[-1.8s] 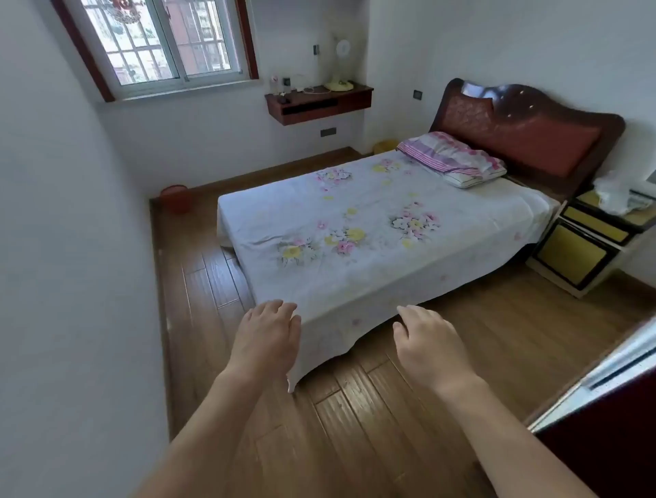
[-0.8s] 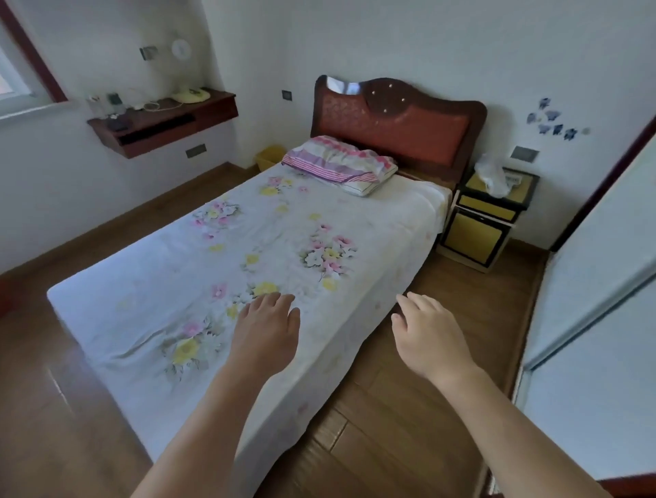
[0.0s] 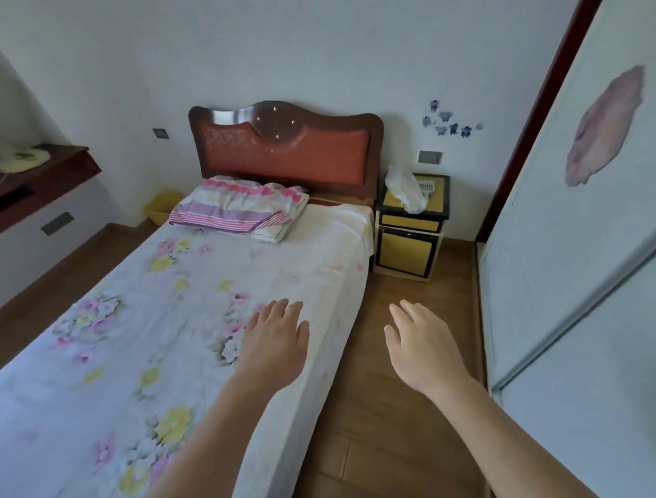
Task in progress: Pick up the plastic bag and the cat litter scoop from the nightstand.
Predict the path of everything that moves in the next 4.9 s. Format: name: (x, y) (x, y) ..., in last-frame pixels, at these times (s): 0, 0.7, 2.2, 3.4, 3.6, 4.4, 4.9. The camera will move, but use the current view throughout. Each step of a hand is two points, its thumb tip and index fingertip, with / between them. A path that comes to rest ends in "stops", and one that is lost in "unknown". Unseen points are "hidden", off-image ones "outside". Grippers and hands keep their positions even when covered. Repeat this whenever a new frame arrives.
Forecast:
translucent plastic bag with yellow smiley: (406, 189) (406, 189) (406, 189) (408, 186) (407, 187) (408, 181) (406, 160)
pale blue slotted litter scoop: (425, 189) (425, 189) (425, 189) (426, 187) (426, 187) (429, 183) (427, 159)
left hand: (302, 321)/(300, 303) (345, 186)/(345, 180) (402, 145)/(400, 148) (410, 185)/(402, 189) (406, 189)/(402, 191) (402, 182)/(403, 182) (399, 160)/(399, 160)
right hand: (387, 323)/(390, 301) (394, 194)/(400, 187) (432, 147)/(432, 151) (424, 193)/(427, 197) (423, 195)/(427, 197) (425, 191)/(428, 193) (426, 168)/(428, 169)

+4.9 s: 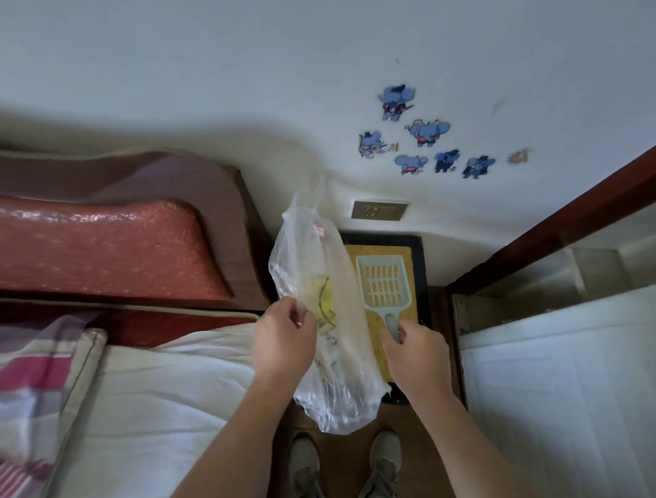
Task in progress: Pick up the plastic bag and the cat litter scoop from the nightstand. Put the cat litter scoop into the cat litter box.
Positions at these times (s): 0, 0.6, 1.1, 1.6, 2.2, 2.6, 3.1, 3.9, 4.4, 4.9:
translucent plastic bag with yellow smiley: (326, 313) (300, 330) outside hidden hidden hidden hidden hidden hidden hidden
pale blue slotted litter scoop: (385, 294) (381, 297) (340, 457) hidden hidden hidden hidden hidden hidden hidden
left hand: (304, 314)/(304, 325) (267, 328)/(264, 352) outside unknown
right hand: (386, 327)/(396, 352) (382, 355)/(387, 369) outside unknown

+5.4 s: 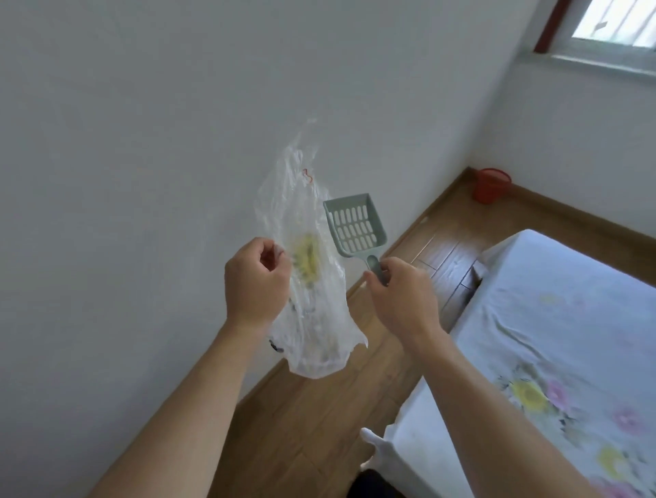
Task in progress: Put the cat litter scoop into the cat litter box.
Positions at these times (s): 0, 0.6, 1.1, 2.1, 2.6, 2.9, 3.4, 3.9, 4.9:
translucent plastic bag with yellow smiley: (310, 263) (380, 182) (424, 134) (527, 90) (550, 69) (585, 60) outside outside outside
pale blue slotted litter scoop: (358, 234) (422, 168) (462, 130) (561, 88) (582, 69) (617, 63) outside outside outside
left hand: (282, 256)/(283, 265) (360, 170)/(360, 173) (409, 126)/(408, 127) (514, 84)/(514, 85) (541, 65)/(540, 65) (578, 56)/(577, 55) (655, 60)/(654, 58) outside outside
right hand: (369, 268)/(373, 280) (422, 193)/(423, 201) (459, 151)/(458, 160) (554, 103)/(552, 110) (574, 82)/(572, 87) (606, 75)/(604, 80) outside outside outside

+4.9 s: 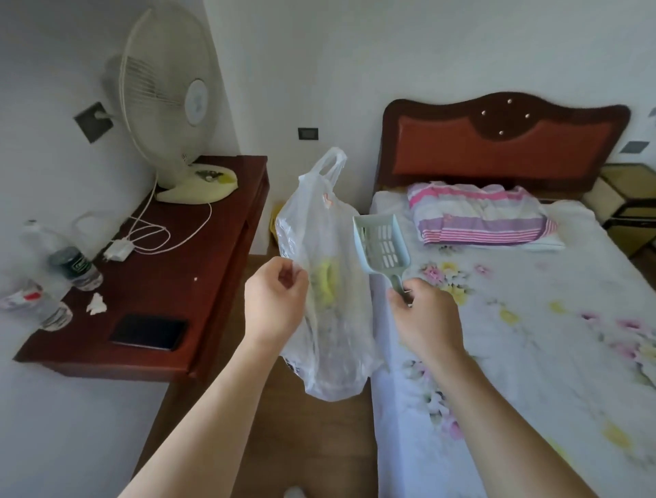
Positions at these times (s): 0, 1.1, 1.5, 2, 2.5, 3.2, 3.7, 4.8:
translucent plastic bag with yellow smiley: (326, 282) (340, 123) (326, 110) (318, 98) (323, 127) (314, 196) (298, 216) (303, 219)
pale blue slotted litter scoop: (383, 254) (359, 111) (343, 100) (338, 95) (336, 122) (327, 190) (317, 206) (318, 218)
left hand: (299, 271)/(301, 279) (319, 110)/(320, 110) (310, 97)/(311, 98) (306, 91)/(307, 90) (308, 122)/(309, 122) (303, 190)/(304, 191) (286, 211)/(287, 213) (293, 215)/(293, 217)
right hand: (393, 290)/(406, 308) (363, 125)/(366, 131) (346, 110)/(351, 116) (339, 104)/(344, 110) (339, 130)/(342, 134) (329, 197)/(331, 199) (319, 213)/(322, 214) (319, 224)/(321, 225)

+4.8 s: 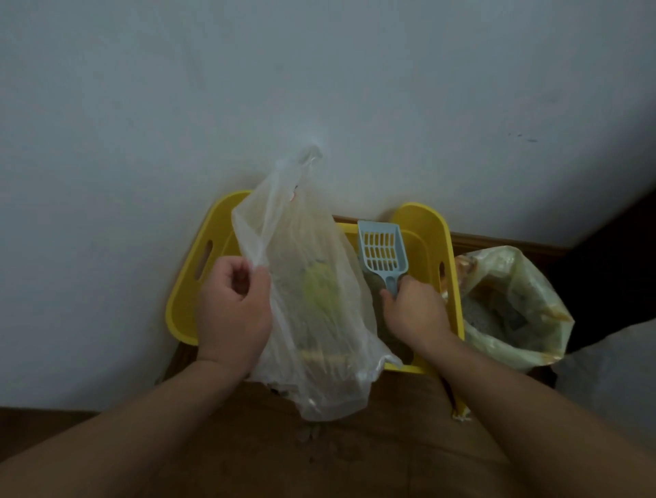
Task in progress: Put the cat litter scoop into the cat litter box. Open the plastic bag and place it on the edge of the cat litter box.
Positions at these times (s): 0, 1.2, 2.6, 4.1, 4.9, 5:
translucent plastic bag with yellow smiley: (311, 293) (319, 312) (342, 327) outside outside outside
left hand: (260, 264)/(257, 280) (266, 283)/(261, 296) (278, 350)/(216, 294) (346, 452)/(349, 414) (328, 489)/(333, 457) (325, 491)/(325, 448)
right hand: (385, 287)/(393, 293) (370, 261)/(385, 276) (405, 317)/(416, 326) (298, 305)/(302, 289) (341, 388)/(319, 363) (339, 398)/(322, 373)

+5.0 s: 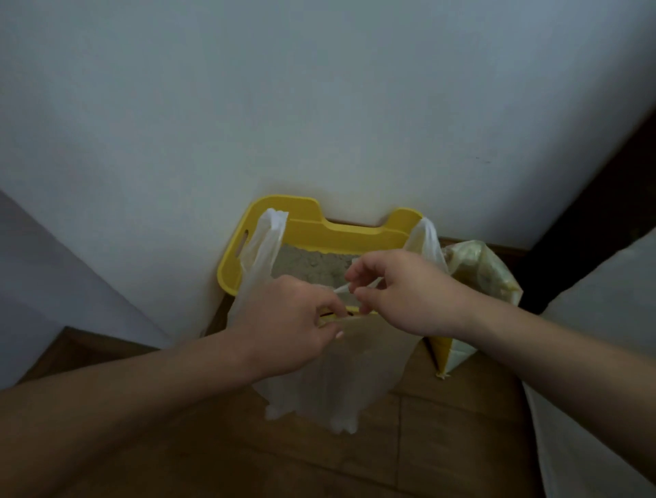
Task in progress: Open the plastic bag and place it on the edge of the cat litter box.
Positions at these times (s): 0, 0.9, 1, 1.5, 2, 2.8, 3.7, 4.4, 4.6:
translucent plastic bag with yellow smiley: (333, 347) (298, 398) (299, 396) (307, 411) (323, 399) (316, 390) (317, 396) (326, 386) (325, 388)
left hand: (345, 330)/(345, 314) (306, 378)/(308, 326) (310, 380)/(310, 319) (324, 437)/(321, 326) (289, 452)/(302, 391) (287, 421)/(292, 404) (285, 434)/(288, 355) (305, 379)/(307, 376) (302, 408)/(312, 359)
right hand: (354, 284)/(343, 276) (331, 406)/(319, 320) (333, 403)/(313, 322) (341, 438)/(321, 336) (361, 437)/(348, 364) (333, 414)/(320, 362) (358, 425)/(349, 385) (341, 378)/(343, 372) (342, 413)/(340, 351)

